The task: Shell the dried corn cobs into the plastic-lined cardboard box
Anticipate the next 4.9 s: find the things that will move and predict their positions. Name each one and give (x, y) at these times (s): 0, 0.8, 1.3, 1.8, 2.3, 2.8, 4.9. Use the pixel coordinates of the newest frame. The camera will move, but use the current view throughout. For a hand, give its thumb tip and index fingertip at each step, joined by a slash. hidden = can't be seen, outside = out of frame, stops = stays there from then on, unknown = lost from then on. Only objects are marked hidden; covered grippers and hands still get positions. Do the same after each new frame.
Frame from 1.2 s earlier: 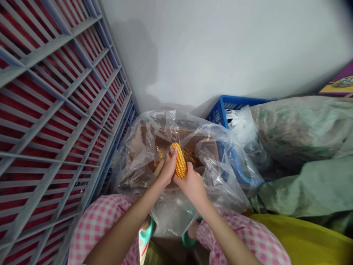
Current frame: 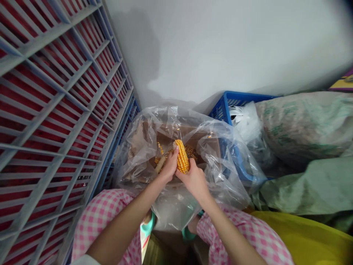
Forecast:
right hand: (178, 170)/(185, 167) (181, 165)/(188, 164) (178, 169)/(185, 166) (177, 170)/(185, 166) (177, 170)/(184, 166) (180, 165)/(187, 163) (198, 146)/(191, 149)

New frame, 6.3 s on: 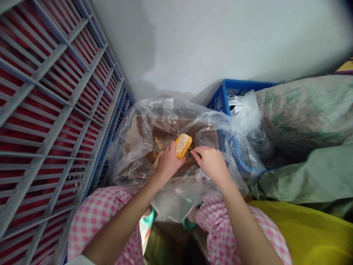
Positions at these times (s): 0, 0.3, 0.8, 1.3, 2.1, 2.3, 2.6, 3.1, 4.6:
dried yellow corn cob: (180, 149) (179, 153) (179, 159) (178, 152) (182, 150) (182, 152) (180, 154) (184, 151) (184, 152)
small green-handled pick tool: (196, 153) (195, 155) (195, 150) (203, 148) (202, 150) (200, 151) (201, 144) (203, 150) (205, 151)
right hand: (193, 152)/(192, 156) (191, 153)/(190, 156) (188, 147)/(186, 151) (196, 146)/(196, 150) (198, 149)/(198, 153) (194, 147)/(194, 153) (195, 141)/(195, 149) (200, 148)/(201, 153) (199, 148)/(200, 154)

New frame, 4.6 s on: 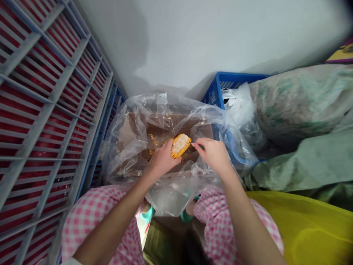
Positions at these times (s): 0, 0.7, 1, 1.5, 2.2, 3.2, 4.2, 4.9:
dried yellow corn cob: (178, 148) (178, 145) (179, 148) (174, 154) (173, 156) (171, 152) (172, 153) (174, 156)
small green-handled pick tool: (200, 146) (206, 144) (203, 147) (198, 139) (200, 147) (200, 146) (198, 148) (191, 144)
left hand: (180, 158)/(178, 144) (183, 155)/(179, 140) (181, 159)/(179, 143) (183, 152)/(179, 144) (182, 157)/(178, 147) (180, 150)/(176, 143) stops
right hand: (193, 143)/(194, 150) (199, 142)/(203, 149) (197, 144)/(200, 150) (192, 136)/(195, 145) (194, 144)/(197, 151) (193, 144)/(196, 151) (192, 145)/(195, 151) (186, 140)/(187, 147)

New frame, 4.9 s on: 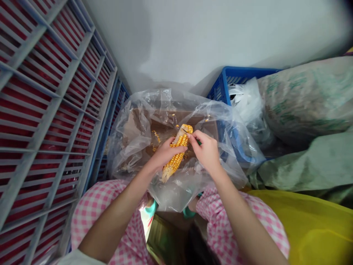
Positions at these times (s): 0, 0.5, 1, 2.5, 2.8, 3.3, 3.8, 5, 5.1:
small green-handled pick tool: (196, 140) (199, 145) (204, 142) (200, 148) (201, 148) (193, 149) (198, 145) (195, 144) (200, 146)
left hand: (186, 147)/(183, 141) (185, 150)/(180, 141) (185, 145)/(181, 139) (187, 149)/(181, 143) (187, 149)/(183, 142) (183, 153)/(178, 145) (186, 147)/(180, 140) stops
right hand: (191, 136)/(192, 143) (193, 142)/(196, 148) (194, 139)/(198, 147) (195, 146)/(198, 151) (195, 146)/(199, 150) (189, 147)/(191, 153) (190, 142)/(194, 149) (187, 141)/(190, 150) (191, 144)/(195, 151)

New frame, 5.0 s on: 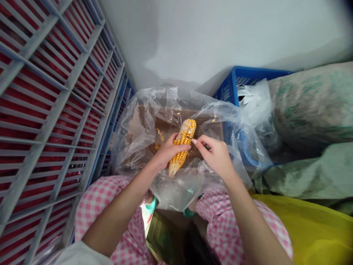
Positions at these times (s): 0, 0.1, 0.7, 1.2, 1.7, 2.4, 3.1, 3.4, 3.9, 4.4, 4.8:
dried yellow corn cob: (182, 147) (184, 146) (185, 148) (182, 151) (181, 149) (182, 143) (183, 143) (183, 144) (183, 144) (195, 147) (187, 154)
small green-handled pick tool: (202, 144) (207, 147) (207, 150) (199, 151) (198, 148) (200, 142) (204, 144) (199, 142) (205, 139) (211, 135) hidden
left hand: (192, 147)/(187, 138) (193, 147)/(188, 135) (193, 149)/(188, 138) (188, 152)/(185, 142) (191, 150)/(182, 140) (180, 130)/(185, 139) (183, 133)/(185, 139) (181, 134)/(184, 140) (179, 133)/(189, 142) (193, 141)/(197, 142) (186, 139)/(191, 143)
right hand: (195, 141)/(196, 151) (198, 144)/(201, 152) (200, 148)/(204, 154) (195, 149)/(198, 154) (193, 145)/(195, 151) (193, 139)/(194, 146) (196, 141)/(195, 147) (192, 139)/(190, 146) (193, 135)/(193, 145) (211, 124)/(200, 129) (190, 132)/(187, 133)

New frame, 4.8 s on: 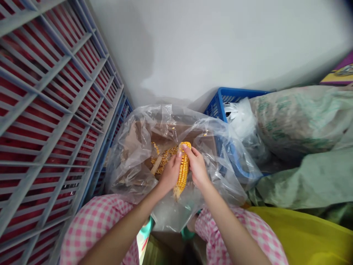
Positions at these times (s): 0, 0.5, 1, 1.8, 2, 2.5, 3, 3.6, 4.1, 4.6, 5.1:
dried yellow corn cob: (183, 169) (183, 169) (182, 169) (188, 153) (190, 154) (178, 167) (178, 170) (178, 170) (181, 170) (177, 173) (175, 175)
left hand: (180, 153)/(186, 157) (185, 155)/(187, 159) (181, 150)/(185, 151) (194, 164)/(186, 153) (180, 151)/(185, 149) (172, 143)/(181, 143) (169, 145)/(177, 144) (166, 145)/(177, 148) (173, 142)/(181, 147) (165, 139)/(180, 147) (167, 143)/(177, 149)
right hand: (184, 147)/(181, 148) (185, 147)/(186, 150) (186, 145)/(184, 149) (194, 142)/(193, 144) (186, 149)/(188, 145) (173, 159)/(174, 154) (172, 160)/(172, 154) (173, 159)/(171, 155) (175, 159)/(173, 155) (173, 160)/(170, 156) (170, 162)/(169, 158)

